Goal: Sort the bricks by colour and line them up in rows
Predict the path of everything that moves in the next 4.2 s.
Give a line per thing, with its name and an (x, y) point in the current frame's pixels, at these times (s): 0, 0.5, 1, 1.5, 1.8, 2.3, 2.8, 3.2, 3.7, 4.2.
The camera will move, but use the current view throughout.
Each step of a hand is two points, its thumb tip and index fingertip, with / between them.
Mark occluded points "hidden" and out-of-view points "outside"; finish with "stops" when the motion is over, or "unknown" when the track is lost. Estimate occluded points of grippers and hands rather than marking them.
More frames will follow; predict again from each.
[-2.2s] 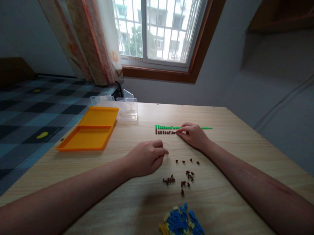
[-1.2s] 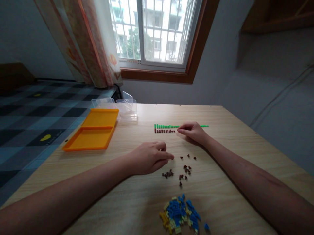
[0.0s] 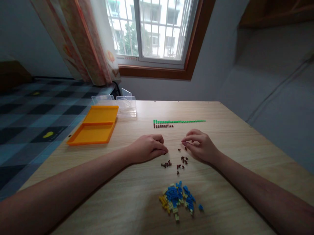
left hand: (165, 152)/(168, 153) (163, 163)/(167, 163) (164, 165)/(170, 164) (163, 162)/(169, 163) (164, 162)/(169, 162) (161, 169)/(167, 168) (161, 164)/(166, 164) (162, 163)/(166, 162) (164, 161)/(169, 160) (162, 160)/(171, 164)
right hand: (184, 142)/(182, 144) (178, 166)/(171, 166) (179, 167)/(173, 169) (178, 167)/(171, 168) (178, 168)/(172, 168) (178, 167)/(175, 168) (176, 168)/(170, 168) (176, 166)/(170, 169) (185, 166)/(174, 169) (183, 171)/(171, 171)

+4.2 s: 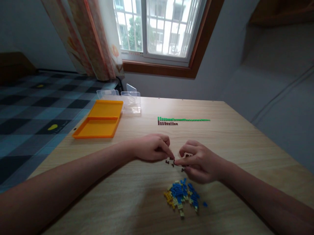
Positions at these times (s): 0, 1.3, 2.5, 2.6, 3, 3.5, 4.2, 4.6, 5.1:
small brown brick: (174, 161) (179, 141) stops
left hand: (166, 157)/(176, 160) (163, 142)/(172, 143) (163, 142)/(172, 143) (163, 141)/(172, 143) (164, 143)/(172, 145) (164, 148)/(171, 153) (167, 150)/(170, 151) (169, 151)/(171, 154) (167, 153)/(167, 151)
right hand: (188, 169)/(175, 167) (188, 166)/(184, 166) (187, 155)/(180, 156) (187, 149)/(180, 148) (196, 150)/(191, 151) (196, 145)/(191, 146) (193, 147)/(188, 148) (191, 147)/(182, 147) (194, 146)/(187, 145)

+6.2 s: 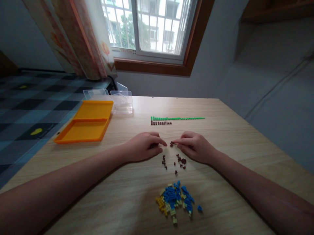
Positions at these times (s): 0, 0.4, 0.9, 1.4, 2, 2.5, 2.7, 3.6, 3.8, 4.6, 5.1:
small brown brick: hidden (178, 143) (179, 144) (181, 144) (178, 139) (173, 123) stops
small brown brick: (172, 142) (172, 142) (172, 142) (172, 142) (172, 142) (172, 142) (172, 142) (172, 142) (172, 142) (176, 132) (175, 127)
right hand: (179, 146)/(172, 143) (180, 143)/(177, 143) (182, 144)/(179, 146) (186, 145)/(183, 148) (182, 139)/(178, 140) (175, 124)/(172, 125) (175, 124)/(172, 126) (175, 125)/(171, 125) (176, 124)/(172, 125) (178, 134)/(176, 136) (179, 128)/(176, 130)

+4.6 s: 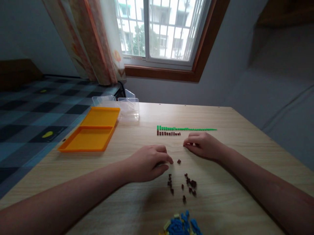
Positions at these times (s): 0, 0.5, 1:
small brown brick: (184, 145) (183, 138) (184, 138)
right hand: (187, 146)/(184, 148) (188, 140)/(185, 142) (187, 139)/(184, 140)

